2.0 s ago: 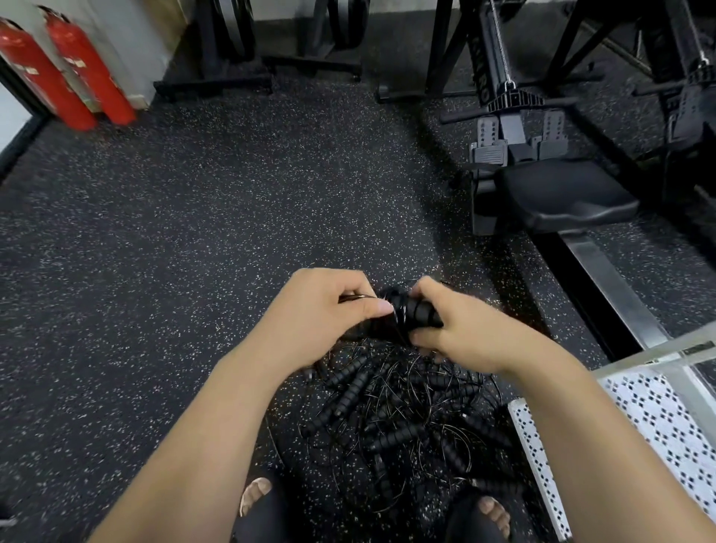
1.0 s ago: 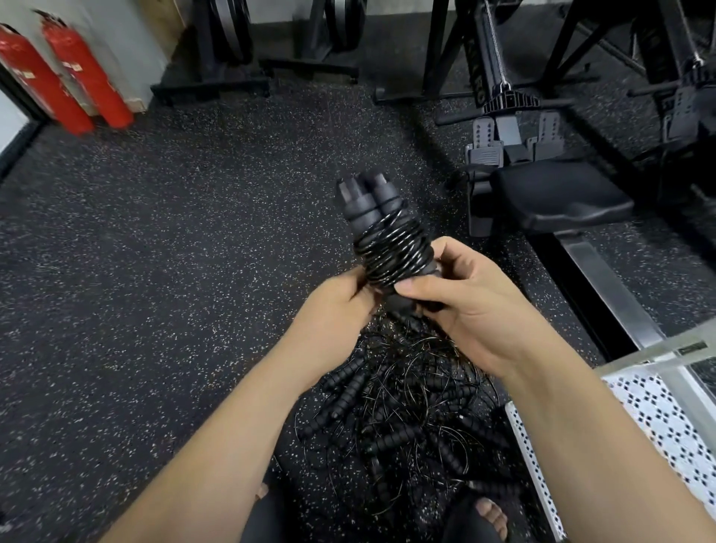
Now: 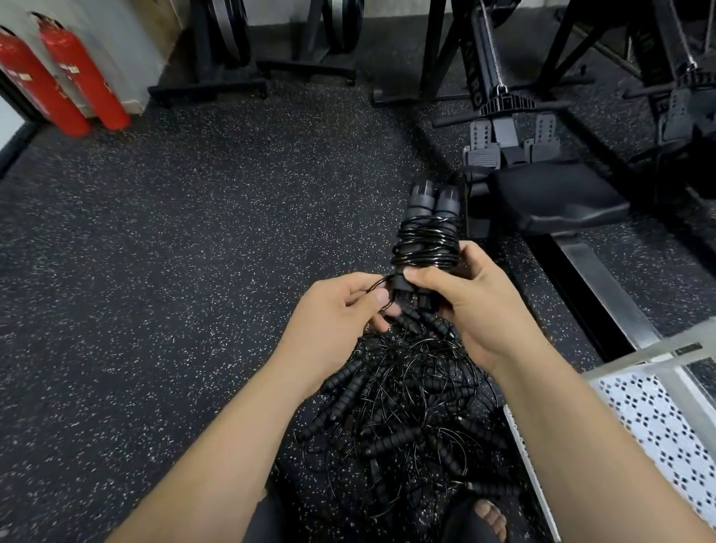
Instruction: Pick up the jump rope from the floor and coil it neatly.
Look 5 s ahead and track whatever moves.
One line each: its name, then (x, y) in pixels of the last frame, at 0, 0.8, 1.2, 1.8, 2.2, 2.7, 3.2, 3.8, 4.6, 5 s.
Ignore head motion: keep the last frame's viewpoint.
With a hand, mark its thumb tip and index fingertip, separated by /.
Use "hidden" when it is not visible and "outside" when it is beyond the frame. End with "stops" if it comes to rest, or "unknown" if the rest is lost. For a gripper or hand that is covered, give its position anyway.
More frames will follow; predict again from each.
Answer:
coiled black jump rope: (427, 243) (432, 246) (423, 241) (412, 262) (413, 260) (423, 258) (415, 263) (406, 257) (393, 244) (368, 243)
left hand: (379, 293)/(397, 285) (390, 305)/(390, 296) (377, 292)/(383, 289) (371, 266)/(366, 280) (378, 279)/(376, 254) (374, 298)/(379, 254) (386, 299)/(370, 279) (369, 283)/(370, 272) (384, 291)/(366, 280) (376, 279)/(353, 291)
right hand: (407, 276)/(425, 256) (404, 274)/(429, 254) (393, 275)/(421, 245) (380, 292)/(400, 271) (382, 292)/(398, 272) (400, 282)/(409, 270) (388, 288)/(406, 274) (376, 299)/(394, 275) (387, 293)/(393, 251) (377, 294)/(392, 252)

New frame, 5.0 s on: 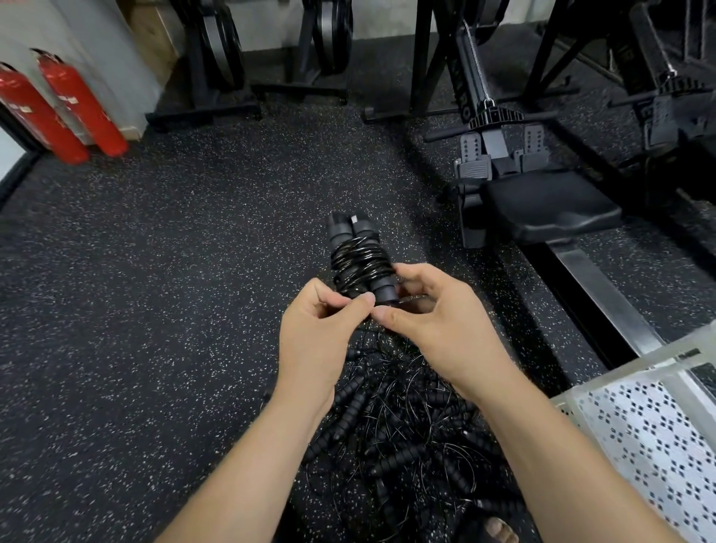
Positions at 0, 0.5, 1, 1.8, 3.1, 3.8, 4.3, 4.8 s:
coiled black jump rope: (361, 263) (342, 284) (331, 281) (332, 276) (348, 274) (347, 277) (363, 289) (348, 285)
left hand: (371, 298)/(349, 311) (380, 329)/(306, 219) (356, 302)/(300, 248) (358, 291)/(296, 247) (368, 293)/(315, 247) (361, 293)/(321, 252) (374, 311)/(344, 266) (375, 314)/(324, 243)
right hand: (372, 313)/(386, 270) (371, 331)/(374, 282) (369, 312)/(393, 284) (387, 296)/(387, 296) (395, 305)/(392, 295) (391, 305)/(383, 289) (402, 304)/(401, 291) (418, 295)/(398, 275)

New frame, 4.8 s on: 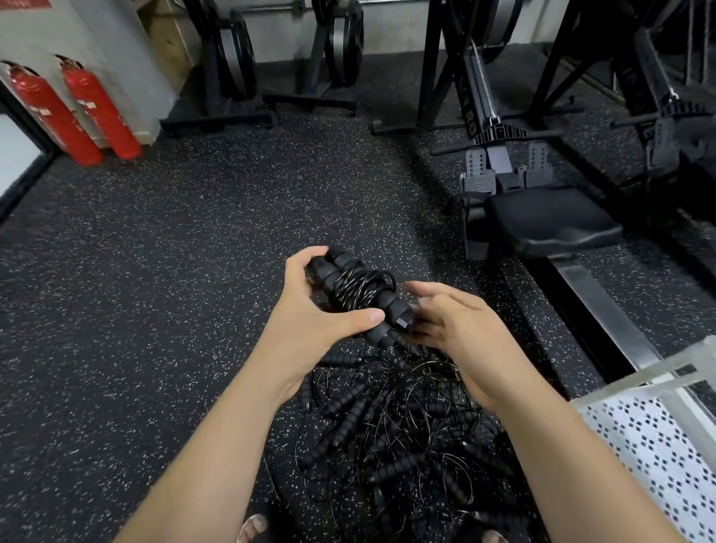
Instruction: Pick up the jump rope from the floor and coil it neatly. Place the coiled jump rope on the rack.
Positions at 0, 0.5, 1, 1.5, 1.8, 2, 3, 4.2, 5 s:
coiled black jump rope: (358, 291) (469, 274) hidden hidden hidden hidden hidden hidden hidden
left hand: (384, 320)/(336, 250) (447, 238)/(429, 168) unknown
right hand: (425, 303)/(406, 284) (523, 284)/(531, 284) unknown

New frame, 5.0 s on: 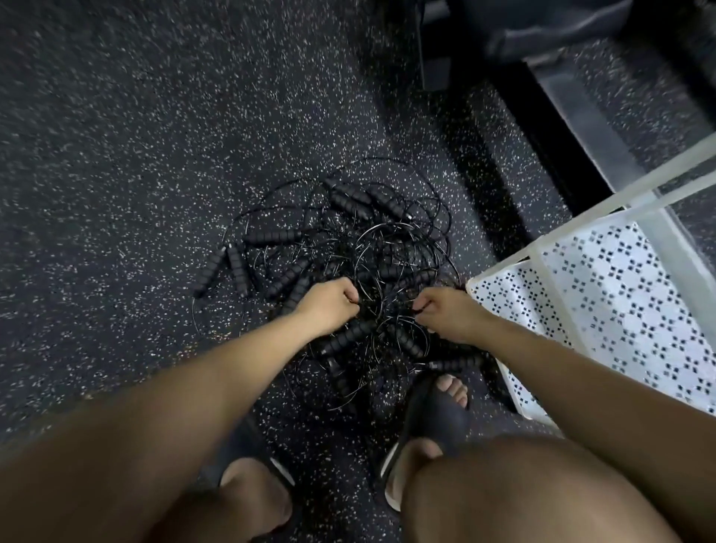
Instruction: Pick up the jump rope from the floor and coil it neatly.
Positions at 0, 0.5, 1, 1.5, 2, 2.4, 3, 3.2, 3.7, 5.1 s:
loose black jump rope: (453, 364) (442, 359) (419, 311) (394, 204) outside (175, 107) (159, 93) (297, 31) outside outside
left hand: (357, 307)/(357, 303) (395, 340)/(397, 336) (394, 348)/(397, 335) (348, 300)/(351, 296) (226, 185)/(248, 188) (138, 72)/(173, 71) (91, 45)/(184, 84) (259, 201)/(300, 180) (308, 184)/(307, 189) (324, 208)/(329, 208)
right hand: (418, 318)/(416, 312) (443, 380)/(440, 355) (419, 321)/(415, 315) (400, 210)/(395, 203) outside (216, 174)/(203, 134) (175, 173)/(204, 155) (238, 25)/(255, 4) outside outside

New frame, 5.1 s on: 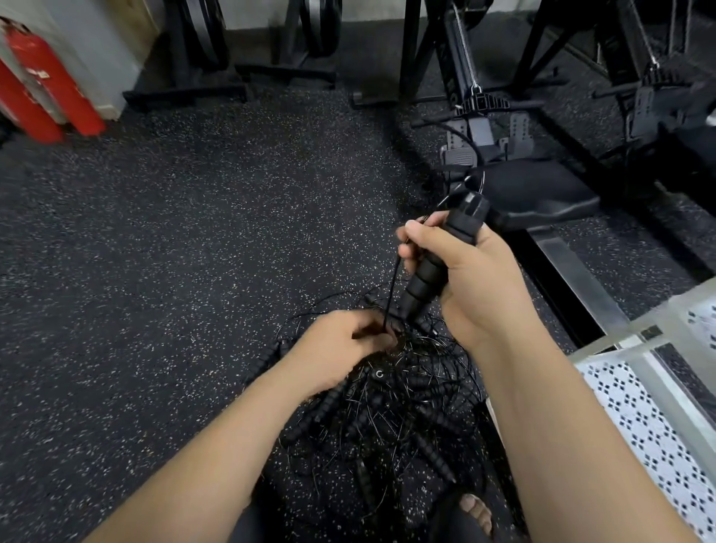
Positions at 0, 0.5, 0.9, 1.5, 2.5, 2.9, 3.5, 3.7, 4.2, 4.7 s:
loose black jump rope: (440, 260) (395, 288) (389, 269) (443, 260) (428, 274) (415, 275) (424, 272) (436, 267) (445, 266) (437, 270)
left hand: (397, 337)/(399, 337) (349, 281)/(362, 284) (344, 297)/(365, 295) (366, 314)/(362, 318) (304, 282)/(311, 286) (315, 297)/(318, 302) (383, 345)/(367, 314) (382, 324)/(376, 312) (369, 295)/(378, 303) (376, 318)/(383, 324)
right hand: (410, 233)/(429, 226) (355, 281)/(364, 274) (354, 274)/(365, 272) (407, 226)/(428, 225) (391, 255)/(398, 254) (377, 259)/(384, 259) (389, 244)/(393, 242) (403, 235)/(408, 231) (415, 236)/(421, 234) (406, 243)/(411, 241)

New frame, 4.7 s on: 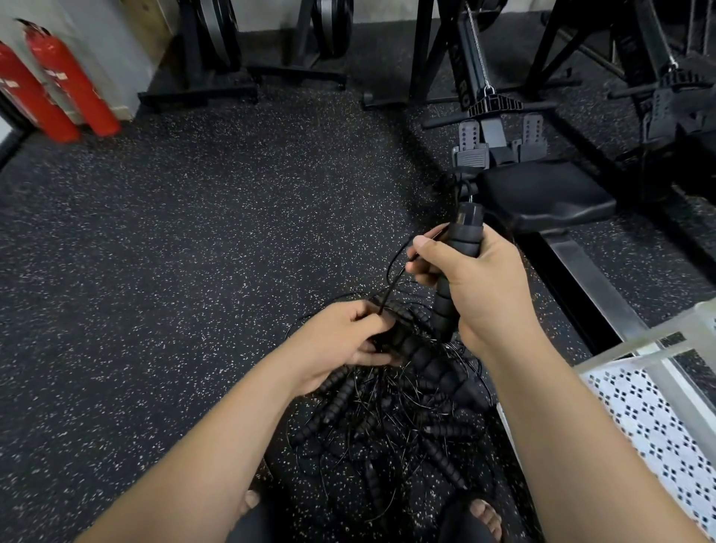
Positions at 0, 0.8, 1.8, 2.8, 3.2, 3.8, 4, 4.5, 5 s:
loose black jump rope: (454, 272) (452, 274) (436, 276) (406, 270) (503, 248) (408, 291) (417, 281) (466, 264) (418, 287)
left hand: (391, 321)/(398, 327) (348, 314)/(356, 323) (384, 324)/(400, 311) (376, 314)/(375, 313) (372, 295)/(378, 311) (365, 294)/(368, 320) (366, 289)/(360, 322) (353, 272)/(362, 303) (366, 290)/(366, 316)
right hand: (423, 245)/(428, 243) (416, 250)/(425, 245) (400, 254)/(409, 251) (380, 286)/(386, 285) (476, 202)/(493, 201) (368, 283)/(376, 279) (379, 271)/(385, 272) (440, 219)/(444, 219) (379, 270)/(388, 270)

